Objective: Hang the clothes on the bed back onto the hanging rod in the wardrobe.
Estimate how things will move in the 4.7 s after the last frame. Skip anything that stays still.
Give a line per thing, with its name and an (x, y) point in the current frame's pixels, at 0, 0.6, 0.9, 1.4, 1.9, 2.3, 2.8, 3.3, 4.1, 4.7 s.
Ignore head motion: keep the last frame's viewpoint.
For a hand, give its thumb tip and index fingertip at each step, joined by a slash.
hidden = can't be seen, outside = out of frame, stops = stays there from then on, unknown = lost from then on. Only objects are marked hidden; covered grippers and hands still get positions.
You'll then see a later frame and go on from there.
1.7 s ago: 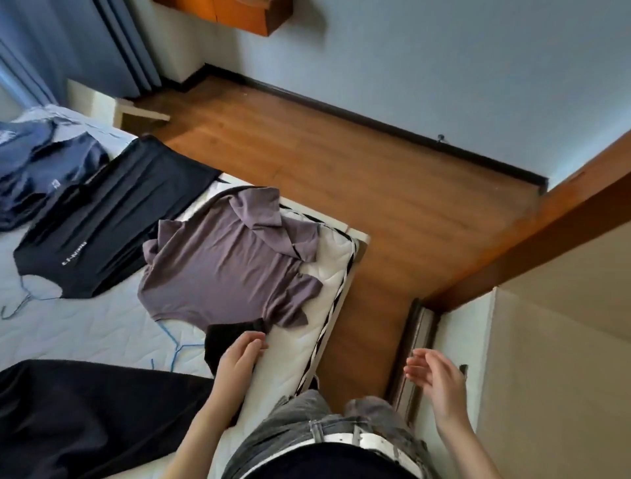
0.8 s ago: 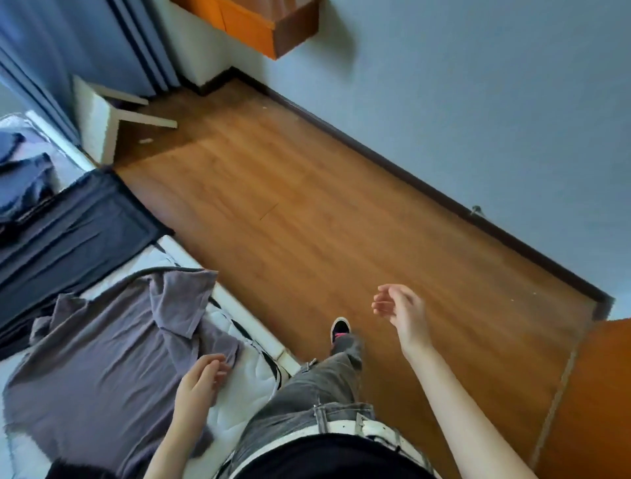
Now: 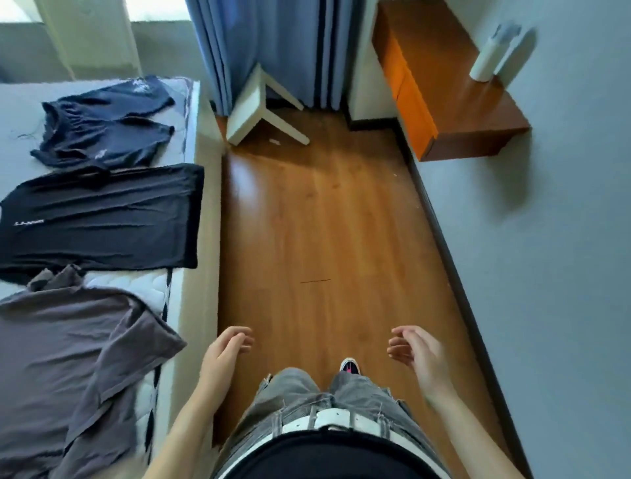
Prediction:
mauve T-shirt on blue hanger: (64, 370) (64, 370) (64, 370) (64, 370) (64, 370) (90, 357) (76, 387) (77, 308) (230, 324) (333, 422)
black T-shirt on blue hanger: (99, 219) (99, 219) (99, 219) (99, 219) (99, 219) (78, 241) (51, 215) (4, 198) (54, 259) (153, 466)
left hand: (242, 335)/(255, 336) (161, 290)/(172, 282) (103, 227)/(112, 219) (21, 219)/(25, 211) outside outside outside outside (201, 275)/(183, 262) outside
right hand: (406, 335)/(392, 338) (257, 185)/(249, 191) (183, 144)/(177, 151) (45, 132)/(42, 138) outside outside outside outside outside outside

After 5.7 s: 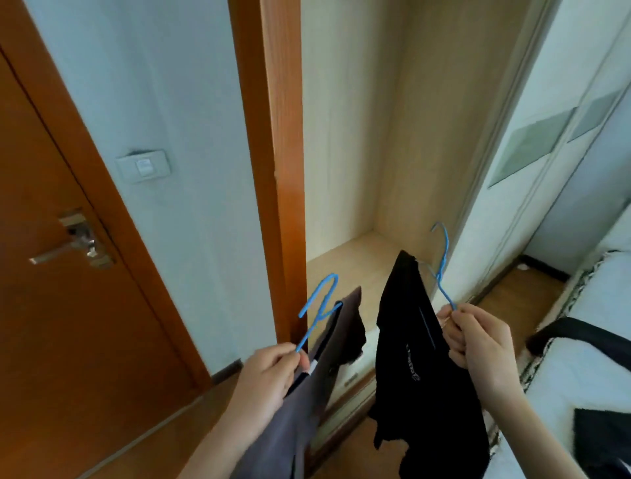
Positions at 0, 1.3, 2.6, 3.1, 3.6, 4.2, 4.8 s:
mauve T-shirt on blue hanger: (296, 415) (375, 117) (361, 107) (366, 119) (382, 119) (400, 125) (433, 113)
black T-shirt on blue hanger: (424, 385) (423, 84) (408, 98) (414, 108) (420, 109) (433, 114) (465, 65)
left hand: (295, 352)/(307, 372) (368, 78)/(381, 81) (358, 12)/(370, 3) (369, 33)/(380, 30) (400, 35)/(408, 33) (412, 35)/(421, 35) (404, 173)/(404, 177)
right hand: (454, 316)/(438, 322) (429, 6)/(425, 10) (415, 27)/(411, 28) (418, 26)/(416, 29) (437, 30)/(434, 33) (445, 31)/(439, 36) (462, 195)/(456, 190)

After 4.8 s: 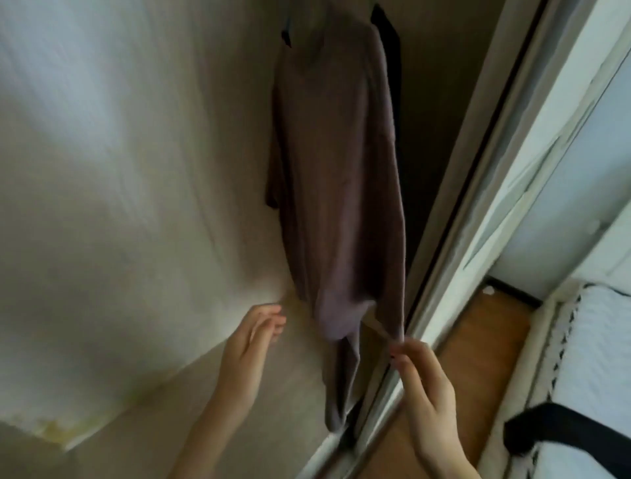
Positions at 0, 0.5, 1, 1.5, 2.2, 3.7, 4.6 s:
black trousers on purple hanger: (572, 435) (572, 435) (572, 435) (572, 435) (572, 435) outside outside
left hand: (277, 320)/(286, 314) (316, 457)/(326, 469) (512, 372)/(525, 383) (540, 295)/(549, 301) outside outside outside
right hand: (399, 358)/(388, 349) outside outside outside outside outside (622, 468)/outside

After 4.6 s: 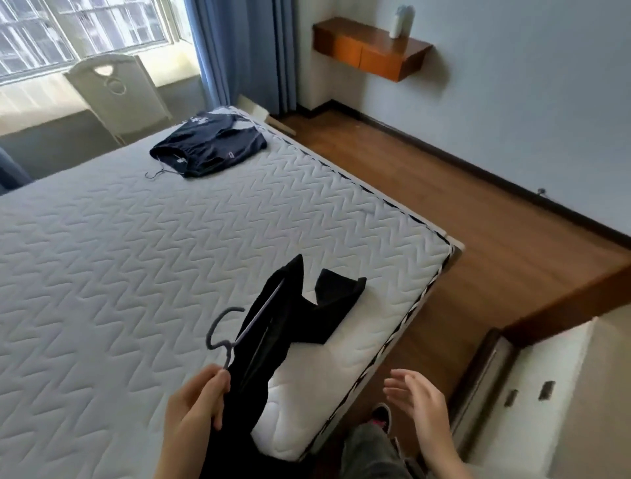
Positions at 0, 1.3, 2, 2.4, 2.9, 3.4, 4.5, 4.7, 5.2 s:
black trousers on purple hanger: (261, 356) (492, 172) (506, 124) (460, 93) (413, 55) (362, 46) (273, 48) (273, 57) (256, 82)
left hand: (223, 374)/(225, 399) (517, 121)/(515, 127) (503, 98)/(512, 100) (460, 65)/(469, 66) (403, 32)/(409, 35) (361, 26)/(367, 25) (274, 16)/(277, 15) (273, 20)/(275, 19) (241, 48)/(243, 47)
right hand: (409, 376)/(390, 377) (601, 180)/(587, 182) (538, 94)/(532, 99) (491, 70)/(487, 74) (427, 45)/(424, 49) (352, 28)/(352, 31) (240, 23)/(242, 23) (229, 31)/(231, 34) (195, 58)/(198, 60)

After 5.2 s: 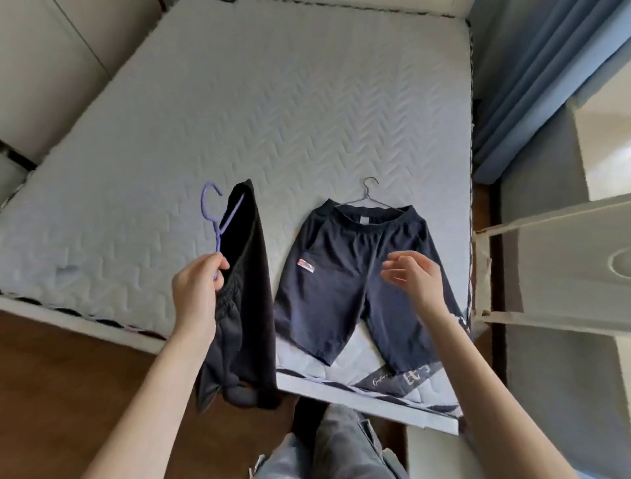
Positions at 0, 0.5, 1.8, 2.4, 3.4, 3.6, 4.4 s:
black trousers on purple hanger: (242, 316) (272, 284) (85, 430) outside outside outside outside
navy shorts on purple hanger: (363, 281) (363, 281) (201, 311) outside outside outside outside
left hand: (220, 259)/(221, 271) (278, 237)/(280, 241) outside outside outside outside outside
right hand: (402, 265)/(387, 260) (359, 211)/(356, 208) (179, 302)/(175, 328) outside outside outside outside

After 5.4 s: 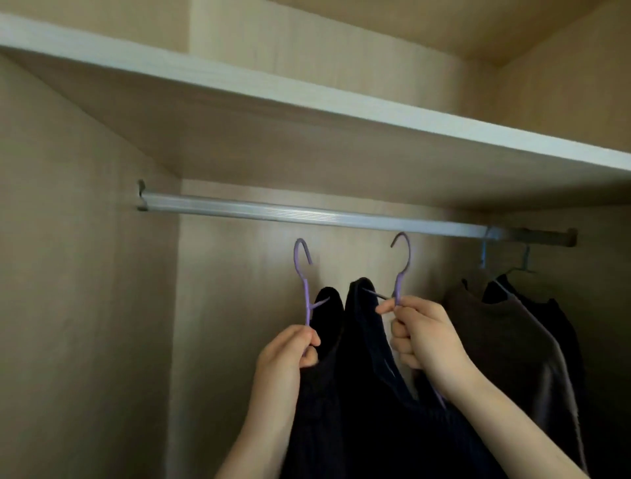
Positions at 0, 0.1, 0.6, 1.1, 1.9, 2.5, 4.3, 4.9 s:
black T-shirt on blue hanger: (557, 331) (557, 331) (557, 331) (557, 331) (557, 331) (557, 331) (517, 313) (519, 329)
black trousers on purple hanger: (315, 415) (303, 392) (256, 363) (244, 378) (266, 362) stops
navy shorts on purple hanger: (394, 415) (386, 396) (336, 368) (332, 376) (348, 384) (388, 394) (372, 378) (370, 378)
left hand: (310, 333)/(315, 349) (302, 297)/(307, 310) (273, 260)/(280, 264) (267, 269)/(274, 275) (257, 205)/(246, 213) (256, 206)/(247, 211) (248, 208)/(241, 214) (255, 204)/(246, 211)
right hand: (400, 310)/(379, 311) (380, 282)/(361, 283) (325, 259)/(313, 263) (320, 268)/(307, 269) (338, 268)/(330, 282) (391, 271)/(385, 287) (510, 268)/(512, 266) (374, 278)/(372, 278)

